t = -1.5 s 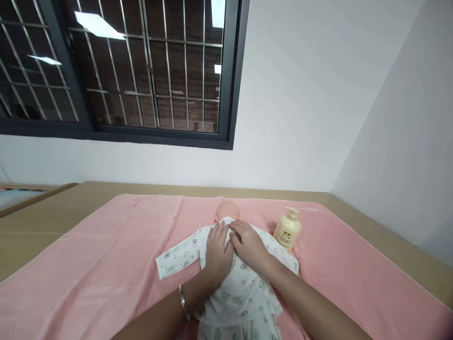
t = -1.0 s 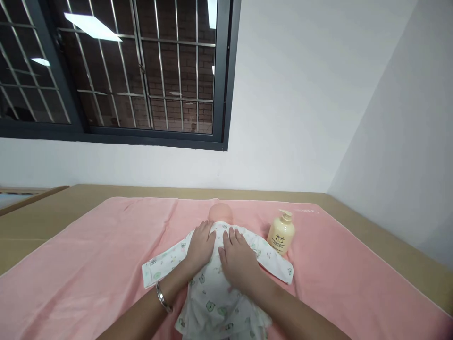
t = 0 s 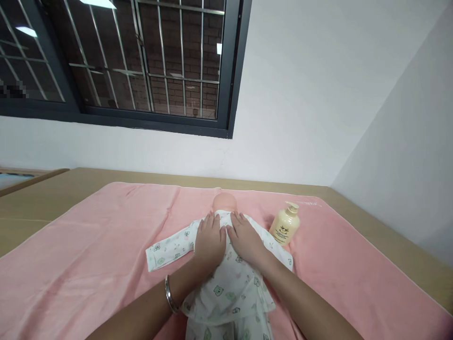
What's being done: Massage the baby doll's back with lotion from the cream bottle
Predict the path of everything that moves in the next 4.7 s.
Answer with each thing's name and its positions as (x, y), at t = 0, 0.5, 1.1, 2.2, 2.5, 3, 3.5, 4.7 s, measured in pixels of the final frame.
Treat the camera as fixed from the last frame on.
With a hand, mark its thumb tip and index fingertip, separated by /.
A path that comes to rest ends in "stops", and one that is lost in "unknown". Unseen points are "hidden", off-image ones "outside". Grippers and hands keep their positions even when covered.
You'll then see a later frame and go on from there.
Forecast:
left hand: (220, 226)/(219, 215) (224, 233)/(225, 221) (223, 235)/(227, 224) (228, 237)/(230, 228) (227, 229)/(224, 219) (223, 222)/(221, 212) (222, 222)/(221, 212) (224, 228)/(227, 222)
right hand: (228, 228)/(229, 215) (230, 223)/(233, 210) (230, 222)/(229, 211) (233, 218)/(229, 214) (233, 229)/(227, 218) (228, 225)/(229, 212) (229, 236)/(229, 222) (230, 222)/(230, 212)

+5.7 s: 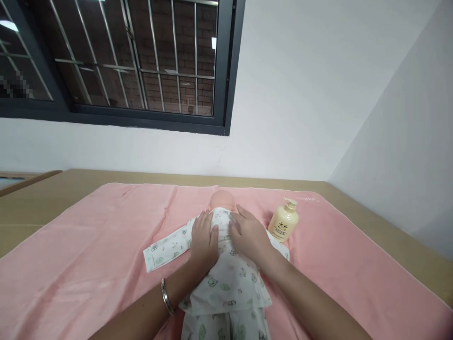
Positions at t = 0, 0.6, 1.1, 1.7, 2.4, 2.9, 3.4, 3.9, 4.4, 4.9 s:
left hand: (214, 226)/(214, 213) (210, 226)/(209, 212) (215, 227)/(217, 216) (267, 192)/(279, 198) (245, 216)/(262, 224) (215, 204)/(232, 203) (198, 199)/(233, 207) (226, 220)/(254, 225) (194, 202)/(220, 198) (232, 235)/(255, 228)
right hand: (233, 222)/(229, 219) (217, 235)/(216, 218) (245, 251)/(236, 225) (294, 211)/(286, 203) (288, 205)/(286, 209) (286, 204)/(283, 201) (176, 295)/(187, 224) (208, 260)/(229, 205) (181, 306)/(189, 236) (216, 277)/(228, 206)

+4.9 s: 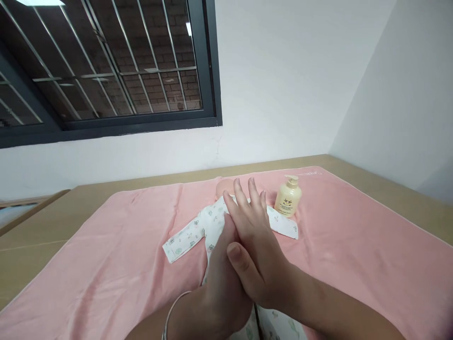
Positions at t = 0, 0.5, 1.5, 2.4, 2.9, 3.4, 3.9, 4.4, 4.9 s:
left hand: (237, 213)/(258, 205) (204, 195)/(230, 195) (224, 212)/(220, 201) (226, 214)/(224, 201) (228, 215)/(226, 201) (228, 214)/(231, 204) (230, 214)/(232, 205) (222, 216)/(221, 203) (221, 217)/(220, 205)
right hand: (226, 247)/(228, 188) (183, 298)/(196, 223) (237, 225)/(226, 215) (232, 230)/(218, 221) (229, 227)/(217, 215) (233, 211)/(228, 202) (235, 211)/(230, 202) (229, 219)/(226, 204) (229, 215)/(225, 203)

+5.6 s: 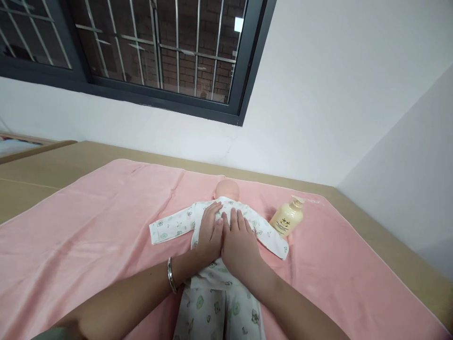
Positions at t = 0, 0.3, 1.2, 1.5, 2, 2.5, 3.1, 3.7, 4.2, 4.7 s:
left hand: (219, 217)/(222, 204) (221, 217)/(225, 207) (223, 210)/(224, 199) (225, 214)/(227, 203) (225, 212)/(225, 201) (224, 213)/(228, 204) (223, 207)/(219, 197) (225, 210)/(223, 201) stops
right hand: (223, 236)/(223, 213) (225, 222)/(238, 204) (227, 218)/(227, 205) (231, 214)/(233, 202) (232, 217)/(234, 205) (233, 209)/(237, 200) (229, 217)/(233, 205) (231, 216)/(231, 206) (231, 218)/(231, 207) (234, 211)/(234, 201)

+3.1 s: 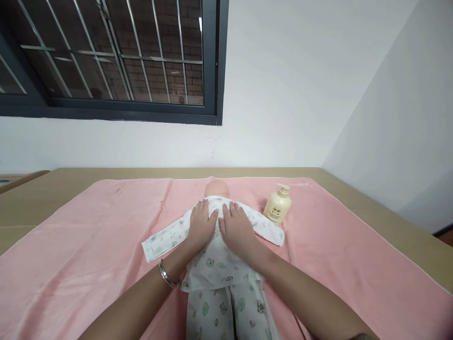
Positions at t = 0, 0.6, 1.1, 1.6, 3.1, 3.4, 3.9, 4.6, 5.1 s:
left hand: (214, 209)/(209, 199) (216, 211)/(213, 202) (216, 212)/(215, 202) (215, 213)/(216, 202) (215, 213)/(215, 203) (211, 211)/(212, 201) (208, 211)/(205, 198) (210, 214)/(207, 199) (228, 209)/(229, 198)
right hand: (221, 217)/(224, 204) (222, 216)/(222, 206) (223, 218)/(222, 206) (225, 210)/(225, 200) (225, 211)/(225, 200) (225, 210)/(226, 196) (216, 221)/(214, 207) (217, 228)/(217, 210) (288, 191)/(285, 184)

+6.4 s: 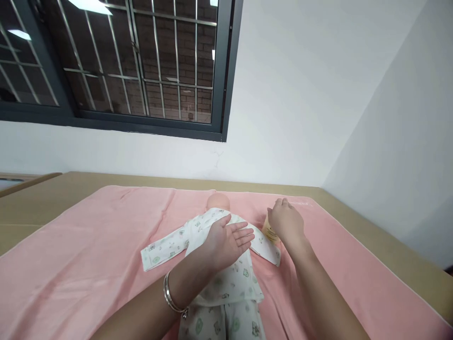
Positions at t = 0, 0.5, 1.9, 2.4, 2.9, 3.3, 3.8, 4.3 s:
left hand: (231, 215)/(246, 223) (212, 212)/(238, 220) unknown
right hand: (273, 207)/(279, 201) (192, 294)/(198, 239) (188, 311)/(203, 240) (218, 242)/(210, 225) (218, 248)/(209, 228) (214, 232)/(213, 213) (218, 233)/(217, 216) (214, 242)/(206, 222)

